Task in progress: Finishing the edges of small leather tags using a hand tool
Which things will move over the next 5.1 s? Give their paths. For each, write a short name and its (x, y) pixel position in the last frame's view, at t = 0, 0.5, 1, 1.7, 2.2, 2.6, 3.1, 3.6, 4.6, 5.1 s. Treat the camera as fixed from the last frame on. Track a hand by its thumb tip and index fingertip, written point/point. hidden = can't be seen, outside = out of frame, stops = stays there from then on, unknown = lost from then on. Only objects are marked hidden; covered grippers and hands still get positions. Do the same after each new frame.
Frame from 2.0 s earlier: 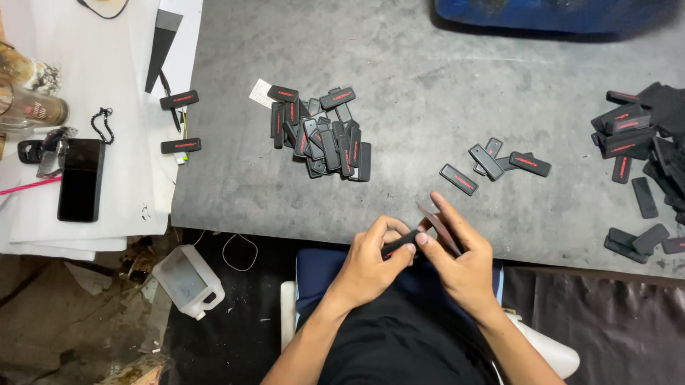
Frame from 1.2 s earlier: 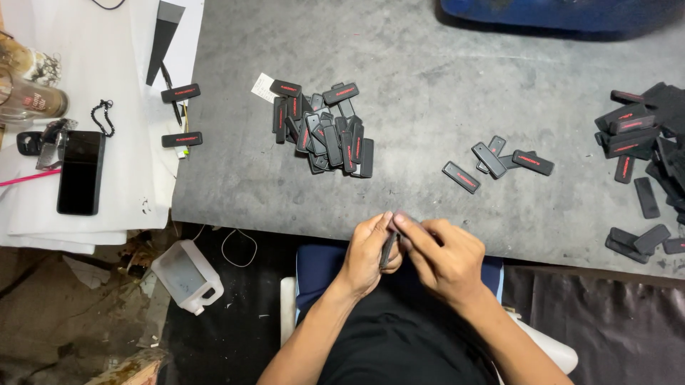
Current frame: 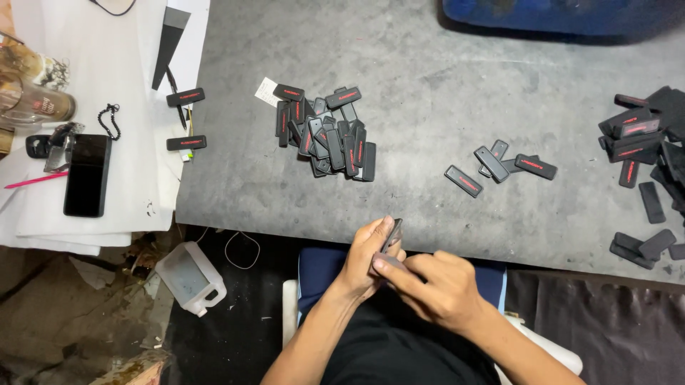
black leather tag with red lettering: (391, 238) (391, 245) (389, 255) (393, 245) (400, 249) (405, 248) (399, 242) (394, 239) (406, 255) (389, 251)
brown sanding strip tool: (392, 262) (396, 242) (402, 231) (398, 241) (445, 212) (419, 241) (416, 246) (426, 246) (418, 239) (408, 268)
left hand: (391, 218)/(386, 244) (394, 218)/(390, 240) (393, 221)/(394, 243) (396, 217)/(391, 240) (393, 224)/(403, 241) (422, 249)/(421, 253) (407, 238)/(411, 241) (392, 231)/(398, 244) (399, 248)/(404, 263) (386, 229)/(395, 246)
right hand: (398, 282)/(381, 263) (406, 261)/(391, 241) (413, 240)/(404, 221) (405, 262)/(393, 241) (453, 220)/(441, 200) (431, 253)/(422, 232) (429, 258)/(420, 238) (439, 260)/(430, 237) (438, 254)/(423, 229) (417, 287)/(400, 271)

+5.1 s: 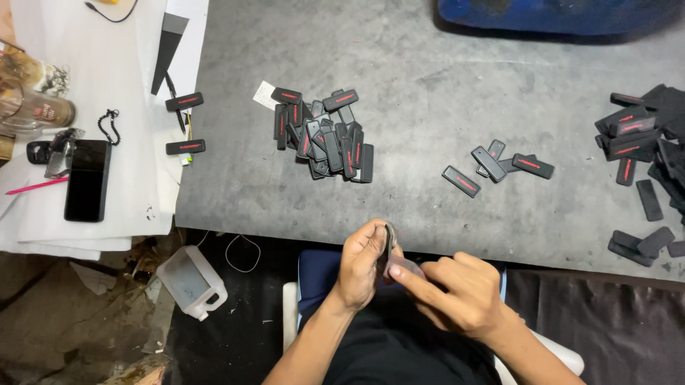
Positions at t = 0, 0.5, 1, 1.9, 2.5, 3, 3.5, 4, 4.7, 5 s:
black leather tag with red lettering: (386, 250) (388, 257) (387, 251) (390, 257) (390, 255) (387, 251) (392, 259) (383, 246) (395, 250) (378, 215)
brown sanding strip tool: (405, 267) (409, 240) (394, 257) (423, 195) (424, 207) (412, 226) (431, 200) (415, 225) (451, 206) (453, 221)
left hand: (382, 229)/(392, 246) (389, 229)/(394, 248) (390, 223)/(396, 246) (393, 228)/(401, 245) (388, 226)/(402, 244) (384, 225)/(397, 244) (386, 232)/(404, 245) (379, 220)/(389, 241) (394, 228)/(401, 229) (383, 217)/(382, 208)
right hand: (414, 286)/(396, 270) (421, 257)/(414, 237) (406, 283)/(386, 259) (435, 208)/(423, 190) (391, 246)/(428, 176) (376, 281)/(413, 192) (399, 232)/(437, 168) (375, 279)/(420, 188) (433, 213)/(453, 170) (436, 228)/(453, 195)

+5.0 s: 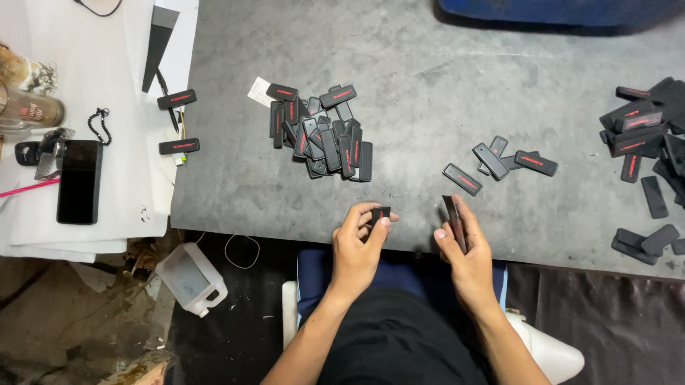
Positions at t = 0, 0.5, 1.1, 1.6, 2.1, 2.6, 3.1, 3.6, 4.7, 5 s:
black leather tag with red lettering: (379, 217) (322, 150) (318, 143) stops
black leather tag with red lettering: (462, 180) (462, 180) (441, 190) (390, 227) (392, 252) (396, 251) (396, 247) (395, 255) (395, 264) (393, 269)
brown sanding strip tool: (455, 222) (482, 217) (470, 202) (424, 236) (404, 239) (399, 249) (396, 262) (404, 246) (415, 243) (406, 252)
left hand: (384, 220)/(383, 210) (328, 155)/(326, 139) (361, 193)/(368, 208) (380, 200)/(390, 224) (399, 213)/(397, 234) (402, 220)/(402, 244) (400, 218)/(399, 244) (405, 220)/(400, 246) (407, 226)/(407, 247) (408, 228)/(399, 250)
right hand: (437, 229)/(455, 196) (467, 217)/(489, 189) (446, 205)/(471, 174) (411, 243)/(415, 211) (414, 250)/(408, 227) (407, 265)/(396, 243) (405, 284)/(389, 262) (412, 271)/(403, 245) (424, 254)/(419, 230) (412, 283)/(405, 250)

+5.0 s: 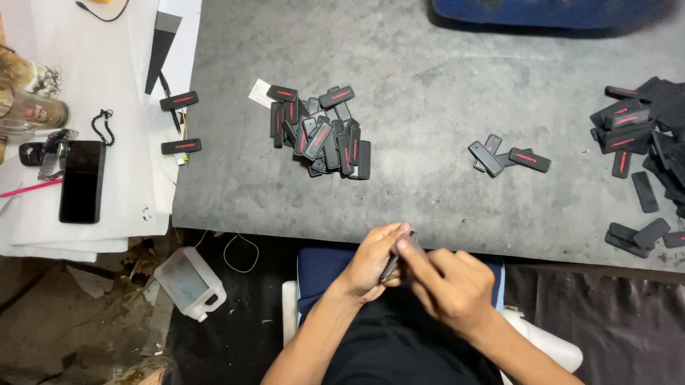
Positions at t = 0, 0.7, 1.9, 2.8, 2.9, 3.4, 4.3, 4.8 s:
black leather tag with red lettering: (393, 261) (395, 250) (392, 246) (393, 243) (389, 248) (394, 254) (394, 253) (403, 237)
brown sanding strip tool: (406, 245) (406, 249) (407, 248) (394, 262) (407, 232) (437, 205) (435, 244) (426, 240)
left hand: (407, 224)/(398, 245) (403, 220)/(397, 242) (401, 218)/(399, 242) (399, 216)/(395, 238) (401, 216)/(400, 237) (403, 219)/(403, 246) (394, 220)/(392, 246) (403, 237)/(409, 240)
right hand: (411, 275)/(404, 242) (410, 272)/(398, 248) (411, 264)/(397, 244) (403, 277)/(388, 257) (415, 256)/(400, 229) (445, 214)/(432, 195) (395, 275)/(436, 204) (438, 260)/(430, 231)

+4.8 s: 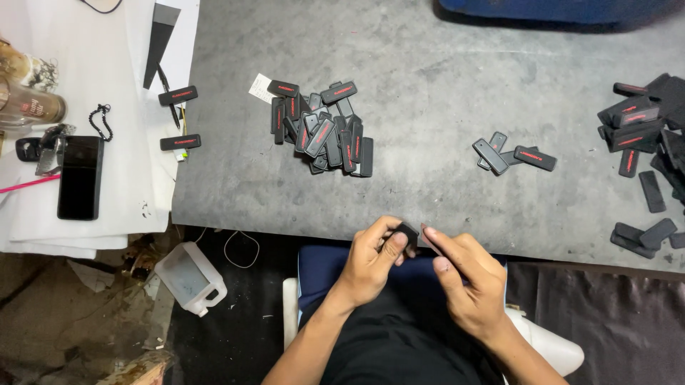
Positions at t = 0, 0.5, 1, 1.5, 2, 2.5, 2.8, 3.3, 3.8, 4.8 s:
black leather tag with red lettering: (405, 236) (406, 249) (407, 243) (396, 233) (404, 251) (398, 238) (397, 240) (388, 233) (369, 223) (399, 241)
brown sanding strip tool: (428, 240) (421, 241) (421, 242) (416, 247) (415, 241) (414, 246) (413, 246) (426, 246) (405, 249) (445, 235)
left hand: (405, 236)/(410, 239) (419, 250)/(416, 262) (410, 243)/(416, 247) (397, 231)/(401, 238) (419, 252)/(424, 254) (401, 236)/(404, 239) (400, 238)/(408, 239) (388, 231)/(397, 235) (367, 212)/(376, 226) (414, 243)/(408, 232)
right hand: (440, 260)/(432, 230) (436, 256)/(425, 230) (433, 258)/(424, 233) (429, 259)/(418, 235) (430, 255)/(419, 231) (428, 259)/(417, 236) (427, 261)/(416, 236) (439, 261)/(428, 238) (419, 261)/(406, 242) (426, 243)/(438, 202)

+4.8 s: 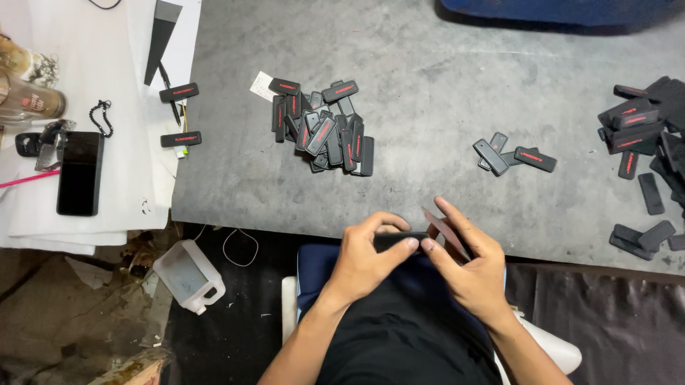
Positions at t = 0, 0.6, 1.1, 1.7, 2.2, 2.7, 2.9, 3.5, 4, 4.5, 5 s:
black leather tag with red lettering: (399, 241) (381, 238) (384, 251) (382, 260) (384, 248) (385, 242) (381, 252) (382, 256) (383, 260) (386, 250) (384, 256)
brown sanding strip tool: (445, 234) (393, 261) (396, 238) (400, 233) (388, 265) (389, 259) (404, 228) (409, 225) (405, 233) (387, 273) (396, 244)
left hand: (414, 243)/(408, 231) (370, 204)/(387, 223) (387, 211)/(394, 229) (395, 217)/(398, 239) (391, 216)/(391, 244) (392, 209)/(392, 235) (394, 210)/(397, 232) (394, 214)/(396, 235) (394, 215)/(394, 239) (393, 216)/(393, 244) (395, 213)/(399, 234)
right hand: (426, 242)/(439, 201) (401, 274)/(389, 255) (402, 256)/(393, 237) (406, 248)/(397, 228) (396, 280)/(379, 263) (394, 284)/(377, 262) (403, 250)/(395, 228) (408, 245)/(400, 219) (409, 250)/(402, 227) (393, 299)/(377, 273) (398, 269)/(390, 243)

